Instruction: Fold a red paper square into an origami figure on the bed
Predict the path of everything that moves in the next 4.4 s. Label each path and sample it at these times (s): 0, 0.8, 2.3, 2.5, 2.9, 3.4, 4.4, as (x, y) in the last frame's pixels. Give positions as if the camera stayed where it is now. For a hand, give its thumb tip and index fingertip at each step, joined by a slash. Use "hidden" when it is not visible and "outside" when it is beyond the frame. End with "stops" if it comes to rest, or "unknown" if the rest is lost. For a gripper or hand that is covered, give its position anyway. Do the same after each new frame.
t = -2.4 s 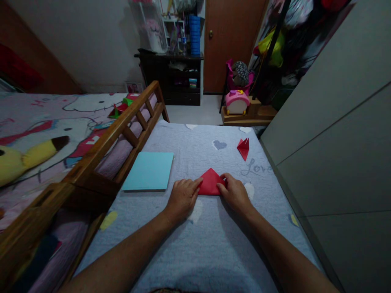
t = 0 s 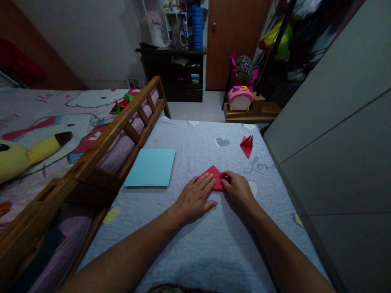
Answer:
left hand: (216, 204)/(216, 181) (217, 203)/(216, 182) (196, 214)/(194, 191) (194, 212)/(184, 191) (205, 212)/(203, 189) (199, 210)/(195, 194) (195, 207)/(191, 194)
right hand: (223, 180)/(219, 176) (223, 180)/(219, 176) (215, 188)/(211, 184) (215, 189)/(210, 185) (209, 199)/(203, 184) (202, 209)/(200, 188) (239, 209)/(234, 192)

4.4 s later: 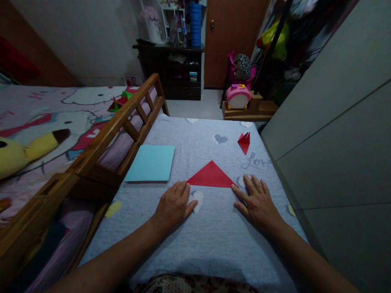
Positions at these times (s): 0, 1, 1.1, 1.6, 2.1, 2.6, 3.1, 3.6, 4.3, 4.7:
left hand: (194, 200)/(191, 188) (197, 201)/(195, 188) (194, 202)/(191, 190) (192, 201)/(188, 189) (191, 202)/(187, 190) (190, 201)/(187, 189) (199, 188)/(196, 176) (199, 187)/(198, 183) (197, 188)/(203, 172) (190, 189)/(199, 168)
right hand: (237, 202)/(232, 186) (205, 196)/(199, 186) (202, 197)/(197, 185) (196, 198)/(192, 184) (226, 199)/(221, 187) (243, 200)/(238, 190) (224, 185)/(223, 168) (225, 182)/(222, 170) (225, 187)/(218, 185) (223, 191)/(213, 187)

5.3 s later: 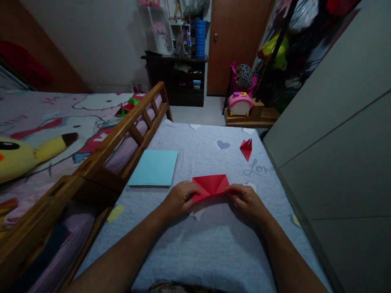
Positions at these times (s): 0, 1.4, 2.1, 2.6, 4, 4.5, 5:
left hand: (194, 197)/(203, 197) (214, 211)/(223, 202) (214, 218)/(216, 194) (213, 219)/(215, 192) (212, 218)/(211, 189) (211, 220)/(215, 193) (212, 220)/(216, 194)
right hand: (230, 195)/(223, 195) (224, 186)/(226, 172) (226, 187)/(229, 173) (226, 187)/(229, 173) (226, 186)/(228, 174) (229, 186)/(231, 181) (229, 186)/(229, 187)

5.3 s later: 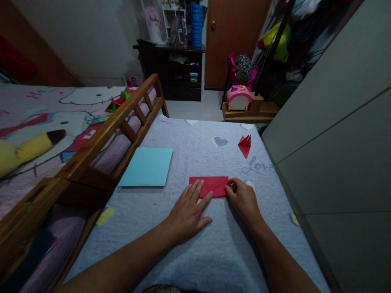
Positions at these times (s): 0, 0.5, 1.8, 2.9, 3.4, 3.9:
left hand: (208, 219)/(213, 194) (208, 220)/(213, 194) (208, 222)/(212, 194) (196, 221)/(203, 198) (191, 220)/(194, 200) (188, 219)/(191, 201)
right hand: (227, 186)/(226, 186) (227, 185)/(226, 186) (216, 191)/(218, 192) (207, 193)/(216, 189) (204, 194)/(216, 188) (223, 193)/(227, 182)

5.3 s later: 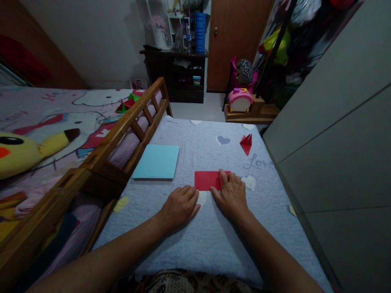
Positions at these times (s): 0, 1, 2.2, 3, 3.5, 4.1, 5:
left hand: (198, 204)/(199, 197) (205, 191)/(203, 165) (207, 187)/(208, 188) (200, 184)/(204, 186) (197, 189)/(204, 185) (199, 180)/(195, 161) (199, 175)/(201, 171)
right hand: (213, 187)/(220, 171) (230, 181)/(232, 167) (224, 186)/(217, 174) (224, 186)/(219, 186) (228, 192)/(220, 188) (226, 177)/(226, 178) (227, 179)/(227, 176)

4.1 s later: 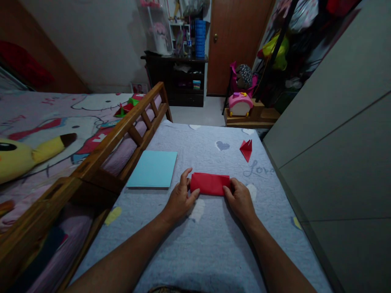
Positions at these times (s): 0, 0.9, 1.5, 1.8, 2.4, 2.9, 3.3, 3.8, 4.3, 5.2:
left hand: (197, 189)/(193, 169) (197, 184)/(199, 179) (194, 190)/(198, 184) (193, 189)/(197, 183) (193, 190)/(197, 184) (193, 191)/(197, 186) (193, 190)/(196, 182) stops

